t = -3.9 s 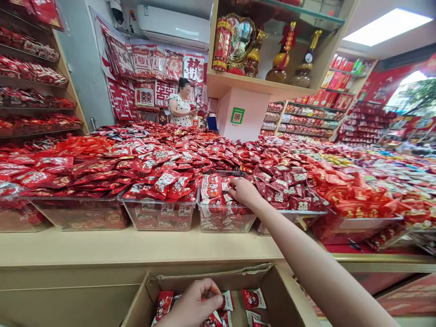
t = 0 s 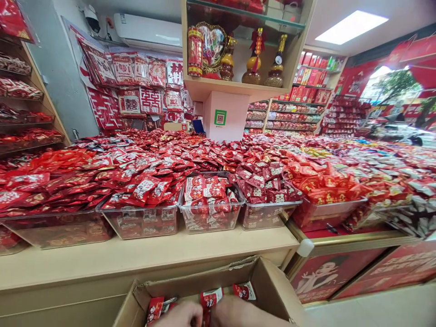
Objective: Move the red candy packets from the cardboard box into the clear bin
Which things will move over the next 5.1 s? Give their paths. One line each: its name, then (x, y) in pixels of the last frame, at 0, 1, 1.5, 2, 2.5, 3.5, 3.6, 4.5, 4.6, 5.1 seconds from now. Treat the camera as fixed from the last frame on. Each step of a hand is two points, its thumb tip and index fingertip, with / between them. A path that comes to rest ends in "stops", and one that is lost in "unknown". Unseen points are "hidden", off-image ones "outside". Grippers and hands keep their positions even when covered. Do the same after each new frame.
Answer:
red and white candy packet: hidden (213, 285) (214, 276) (209, 272) (206, 274) (223, 216) (223, 196) (222, 193) (221, 192) hidden
white, red and yellow candy packet: hidden (203, 310) outside (199, 306) (198, 304) hidden hidden hidden hidden hidden
left hand: outside/(196, 325) (204, 276)/(203, 293) (216, 303)/(221, 300) (205, 274)/(214, 275) (202, 271)/(210, 270) (212, 301)/(212, 316) (214, 304)/(212, 318) (212, 310)/(213, 322) (212, 307)/(211, 322) (207, 297)/(206, 310)
right hand: outside (214, 277)/(215, 278) (213, 282)/(209, 279) (218, 276)/(214, 272) (215, 273)/(217, 279) (229, 213)/(235, 213) (231, 193)/(236, 193) (223, 202)/(224, 201) (224, 202)/(226, 202) (205, 198)/(204, 200)

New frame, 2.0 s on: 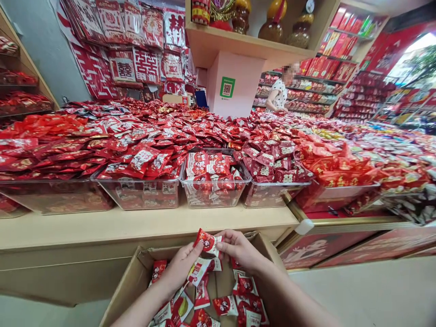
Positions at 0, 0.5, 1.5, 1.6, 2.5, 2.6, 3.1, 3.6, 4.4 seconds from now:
red and white candy packet: (208, 243) (205, 244) (226, 192) (226, 171) (225, 169) (224, 168) hidden hidden hidden
white, red and yellow candy packet: (198, 271) (197, 269) hidden hidden hidden hidden hidden (201, 275) (208, 253)
left hand: (205, 244)/(213, 245) (201, 242)/(209, 241) (211, 267)/(209, 278) (212, 270)/(210, 280) (210, 274)/(210, 283) (210, 271)/(208, 283) (206, 263)/(204, 273) (202, 255)/(202, 265) (205, 248)/(208, 250)
right hand: (217, 247)/(213, 243) (215, 244)/(216, 249) (234, 189)/(239, 189) (236, 168)/(241, 169) (225, 178)/(226, 178) (227, 178)/(228, 178) (206, 173)/(205, 175) (207, 168)/(206, 171) (215, 246)/(216, 249)

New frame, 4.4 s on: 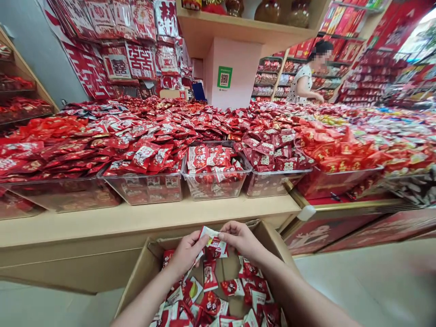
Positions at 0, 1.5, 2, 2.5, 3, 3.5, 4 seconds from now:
white, red and yellow candy packet: (213, 240) (394, 124) hidden hidden hidden hidden hidden
right hand: (218, 233)/(220, 235) (400, 115)/(412, 114) (403, 102)/(406, 100) (212, 257)/(212, 233) (216, 235)/(216, 231) (220, 235)/(221, 234) (224, 240)/(226, 241)

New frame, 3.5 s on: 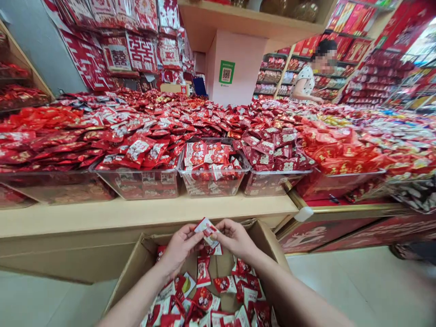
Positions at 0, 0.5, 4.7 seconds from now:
left hand: (203, 231)/(205, 230) (188, 290)/(193, 271) (194, 297)/(198, 282)
right hand: (215, 234)/(216, 233) (219, 239)/(221, 240) (210, 248)/(208, 249)

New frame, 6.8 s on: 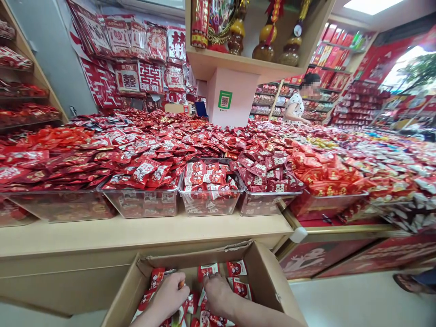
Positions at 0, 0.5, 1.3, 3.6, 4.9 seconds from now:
red and white candy packet: hidden (189, 277) (192, 263) (193, 175) hidden
left hand: (182, 287)/(179, 290) (184, 265)/(179, 275) (188, 261)/(187, 260) (188, 287)/(195, 283) outside/(188, 318)
right hand: (207, 312)/(206, 286) (210, 286)/(204, 284) (195, 267)/(199, 271) (197, 179)/(195, 181) (220, 304)/(210, 292)

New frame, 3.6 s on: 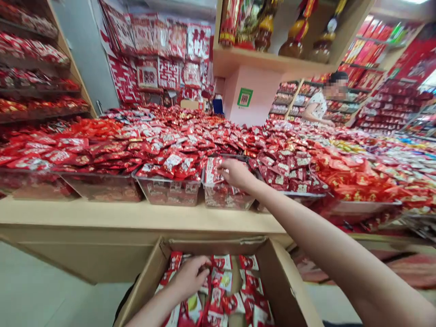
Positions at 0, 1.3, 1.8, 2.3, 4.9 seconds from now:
left hand: (206, 273)/(212, 270) (199, 314)/(203, 301) (201, 266)/(203, 259) (190, 267)/(189, 264) (193, 292)/(197, 281)
right hand: (221, 173)/(219, 174) (234, 294)/(224, 282) (236, 297)/(235, 286) (236, 313)/(237, 302) unknown

